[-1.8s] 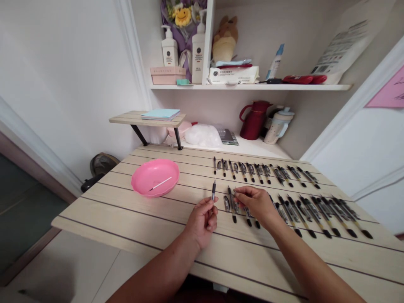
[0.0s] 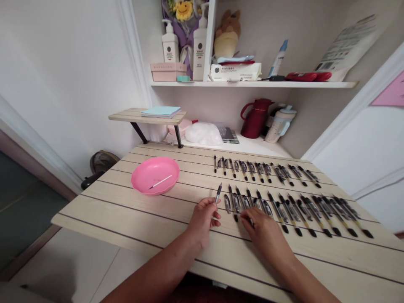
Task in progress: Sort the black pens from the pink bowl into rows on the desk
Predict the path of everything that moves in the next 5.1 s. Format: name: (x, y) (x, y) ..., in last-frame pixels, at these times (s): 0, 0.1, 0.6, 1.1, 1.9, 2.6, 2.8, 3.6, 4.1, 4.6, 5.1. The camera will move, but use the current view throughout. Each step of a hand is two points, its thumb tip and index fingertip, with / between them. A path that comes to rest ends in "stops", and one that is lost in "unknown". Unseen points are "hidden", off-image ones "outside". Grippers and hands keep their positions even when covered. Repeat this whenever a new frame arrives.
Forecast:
left hand: (220, 205)/(220, 202) (222, 207)/(222, 205) (222, 206)/(219, 201) (223, 201)/(220, 195) (220, 199)/(219, 196) (221, 199)/(220, 195) (222, 199)/(220, 195) (220, 196)/(219, 191) (214, 205)/(213, 198) (213, 206)/(212, 198) (210, 203)/(206, 198)
right hand: (244, 218)/(243, 222) (247, 221)/(245, 225) (246, 223)/(244, 227) (233, 208)/(235, 213) (226, 200)/(231, 205) (238, 211)/(238, 215) (239, 213)/(239, 218) (239, 241)/(235, 246) (245, 243)/(241, 246) (305, 252)/(300, 259) (362, 227)/(358, 233)

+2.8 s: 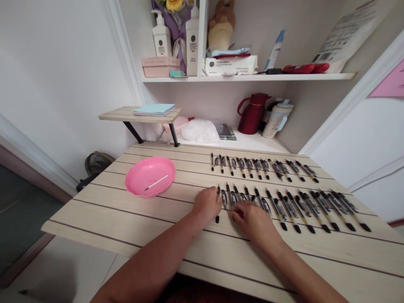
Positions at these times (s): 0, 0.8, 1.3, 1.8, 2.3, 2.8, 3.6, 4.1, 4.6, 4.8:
black pen: (353, 214) (353, 214) (353, 214) (353, 214) (353, 214) (353, 214) (354, 208) (361, 208) (366, 202) (351, 205)
left hand: (219, 199)/(218, 194) (217, 195)/(216, 190) (211, 205)/(210, 197) (210, 206)/(209, 198) (207, 204)/(203, 198) (211, 202)/(203, 196) (210, 202)/(203, 197) (211, 202)/(203, 197) (211, 201)/(203, 197) (234, 202)/(225, 196)
right hand: (236, 212)/(236, 217) (237, 241)/(234, 247) (243, 243)/(239, 247) (304, 251)/(299, 257) (360, 222)/(356, 228) (358, 199)/(356, 206) (356, 205)/(356, 213) (366, 216)/(366, 221) (370, 216)/(371, 219) (354, 214)/(362, 222)

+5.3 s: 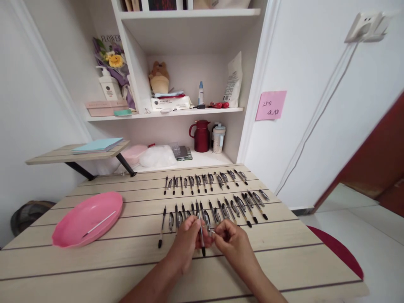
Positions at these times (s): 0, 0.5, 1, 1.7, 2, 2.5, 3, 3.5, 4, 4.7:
black pen: (201, 234) (206, 231) (204, 232) (207, 232) (207, 233) (208, 233) (208, 235) (210, 234) (207, 234) (202, 238)
clear pen cap with black clip: (264, 195) (264, 195) (264, 195) (264, 195) (264, 195) (264, 195) (264, 195) (264, 195) (253, 198) (227, 204)
left hand: (203, 220)/(204, 225) (205, 234)/(208, 242) (203, 237)/(206, 245) (207, 236)/(210, 244) (208, 235)/(211, 242) (209, 236)/(212, 243) (209, 237)/(212, 243) (210, 238)/(212, 246) (206, 236)/(209, 244) (204, 241)/(207, 247)
right hand: (214, 233)/(219, 236) (221, 209)/(219, 207) (215, 215)/(214, 216) (220, 214)/(215, 214) (218, 217)/(215, 217) (218, 218)/(216, 218) (216, 221)/(215, 222) (219, 220)/(215, 222) (260, 190)/(266, 196) (226, 204)/(224, 198)

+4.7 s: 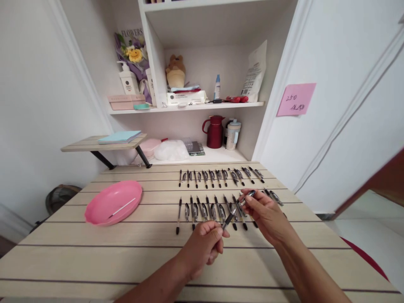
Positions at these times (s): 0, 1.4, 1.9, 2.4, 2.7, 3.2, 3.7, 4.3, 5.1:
black pen: (224, 226) (216, 226) (121, 191) (123, 202) stops
black pen: (275, 204) (275, 204) (275, 204) (275, 204) (275, 204) (273, 196) (218, 222) (222, 221) (227, 229)
clear pen cap with black clip: (247, 197) (227, 216) (129, 184) (127, 196) stops
left hand: (224, 230)/(226, 236) (213, 231)/(220, 228) (120, 198)/(125, 192) (121, 206)/(122, 202) (133, 197)/(135, 190) (185, 216)/(189, 214) (219, 215)/(221, 224) (224, 228)/(228, 238) (228, 238)/(232, 248)
right hand: (247, 197)/(244, 191) (239, 216)/(232, 211) unknown

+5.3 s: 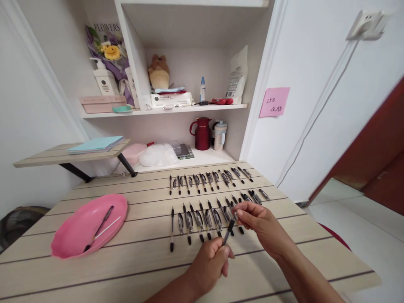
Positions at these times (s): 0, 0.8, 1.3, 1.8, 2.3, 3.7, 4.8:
clear pen cap with black clip: (264, 194) (264, 194) (264, 194) (264, 194) (264, 194) (249, 193) (231, 217)
left hand: (228, 249)/(232, 260) (230, 250)/(233, 261) (231, 250)/(234, 260) (228, 248)/(231, 260) (228, 249)/(230, 259) (225, 244)/(230, 258) (223, 242)/(227, 246)
right hand: (237, 211)/(234, 211) (237, 218)/(234, 216) (238, 219)/(236, 218) (235, 219)/(231, 216) (233, 219)/(233, 220) (247, 193)/(249, 194) (230, 218)/(227, 215)

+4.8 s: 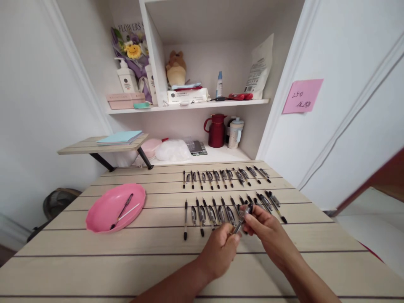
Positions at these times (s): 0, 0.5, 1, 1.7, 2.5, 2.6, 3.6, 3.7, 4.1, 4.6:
black pen: (236, 229) (124, 198) (115, 209) (121, 212) stops
black pen: (276, 209) (276, 209) (276, 209) (268, 208) (237, 234) (238, 235) (246, 237) stops
clear pen cap with black clip: (246, 214) (130, 186) (123, 201) (128, 200) stops
left hand: (236, 236)/(240, 242) (122, 204)/(125, 205) (117, 209)/(117, 206) (223, 260)/(228, 261) (243, 238)/(245, 245) (245, 242)/(246, 248) (245, 255)/(251, 258) stops

